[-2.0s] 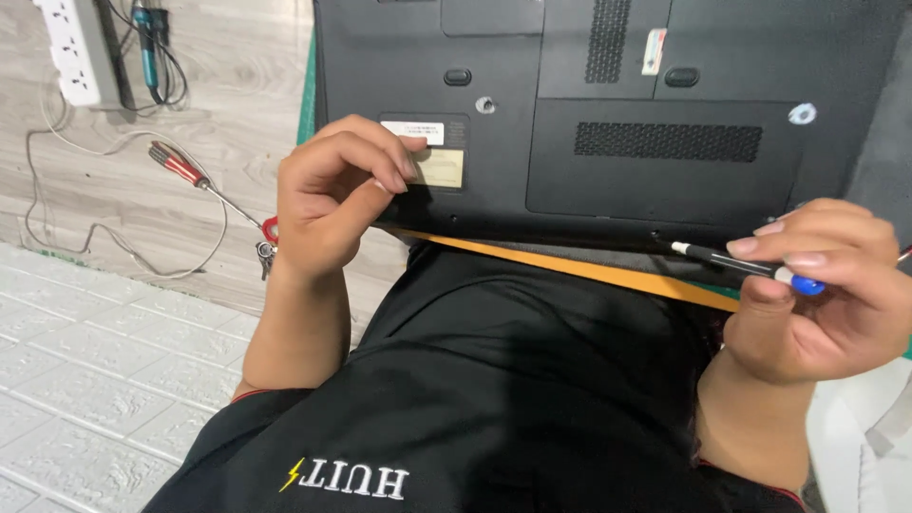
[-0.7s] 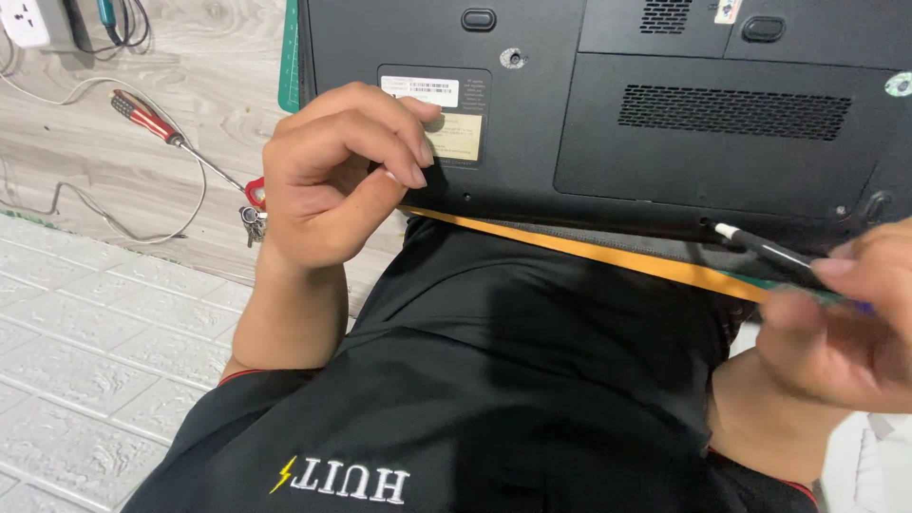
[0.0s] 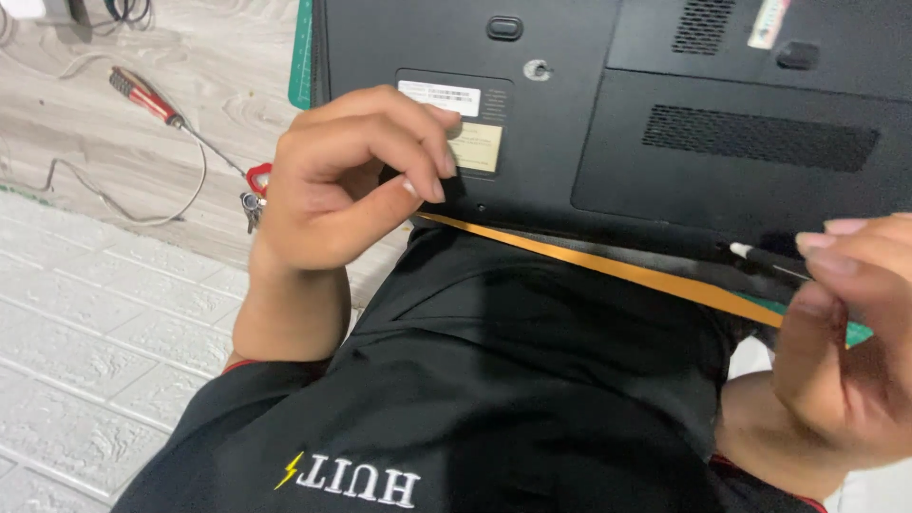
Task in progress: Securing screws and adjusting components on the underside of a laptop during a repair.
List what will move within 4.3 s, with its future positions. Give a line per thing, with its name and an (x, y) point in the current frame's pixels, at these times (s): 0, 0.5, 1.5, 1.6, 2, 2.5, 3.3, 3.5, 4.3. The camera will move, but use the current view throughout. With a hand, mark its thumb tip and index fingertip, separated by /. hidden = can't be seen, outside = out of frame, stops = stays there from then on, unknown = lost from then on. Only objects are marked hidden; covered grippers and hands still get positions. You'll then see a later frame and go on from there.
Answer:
small black precision screwdriver with blue cap: (787, 268) (761, 282) (850, 289) (834, 285) (750, 289) (797, 298) (820, 279) (807, 283) hidden
left hand: (430, 174)/(433, 196) outside (406, 211)/(381, 184) (404, 209)/(376, 183) (369, 219)/(374, 171) outside (339, 28)/outside (345, 17)/outside outside
right hand: (829, 281)/(817, 268) (786, 402)/(787, 312) (864, 330)/(861, 304) (858, 345)/(866, 301) (730, 334)/(741, 290) (802, 322)/(794, 285) (820, 326)/(813, 296) (813, 333)/(790, 305) (730, 301)/(723, 291)

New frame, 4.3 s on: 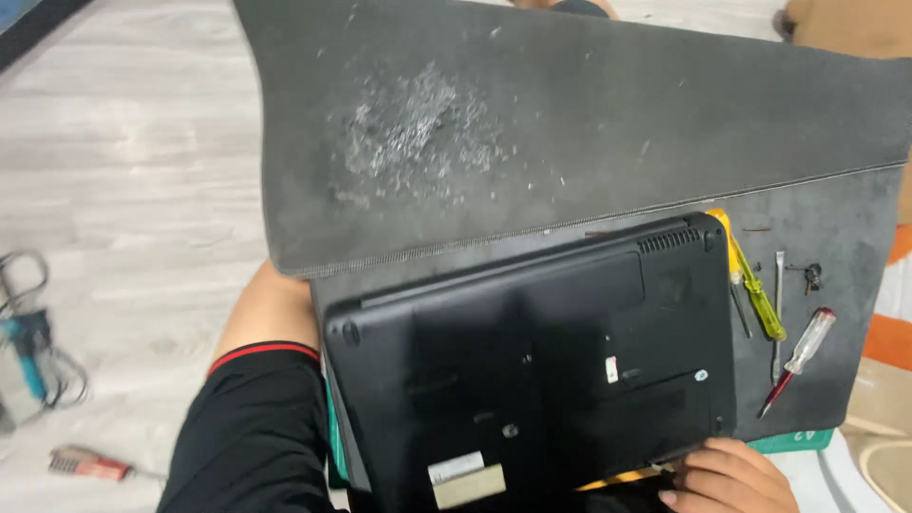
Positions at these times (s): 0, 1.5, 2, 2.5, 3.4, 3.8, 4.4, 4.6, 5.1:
left hand: (334, 194)/(339, 183) outside outside (798, 428)/(791, 426) (707, 356)/(698, 344) (491, 490)/(487, 473) stops
right hand: (672, 502)/(665, 496) outside outside outside outside outside outside outside outside

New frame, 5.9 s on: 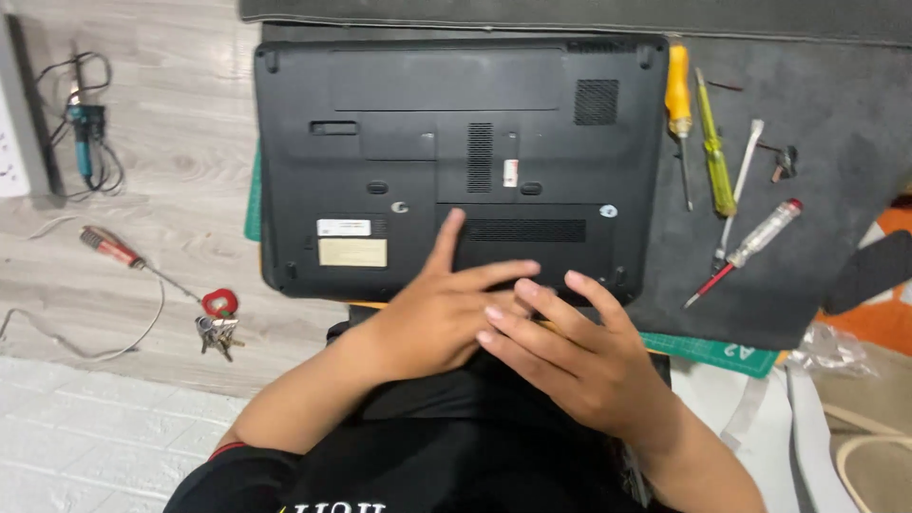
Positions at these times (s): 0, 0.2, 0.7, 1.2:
small black precision screwdriver with blue cap: (524, 306) (547, 326) (533, 319) (538, 343)
left hand: (508, 325)/(536, 308) (546, 312)/(552, 317) (575, 326)/(548, 311) (574, 327)/(536, 319)
right hand: (515, 353)/(486, 333) (646, 337)/(637, 318) (857, 288)/(863, 280) unknown

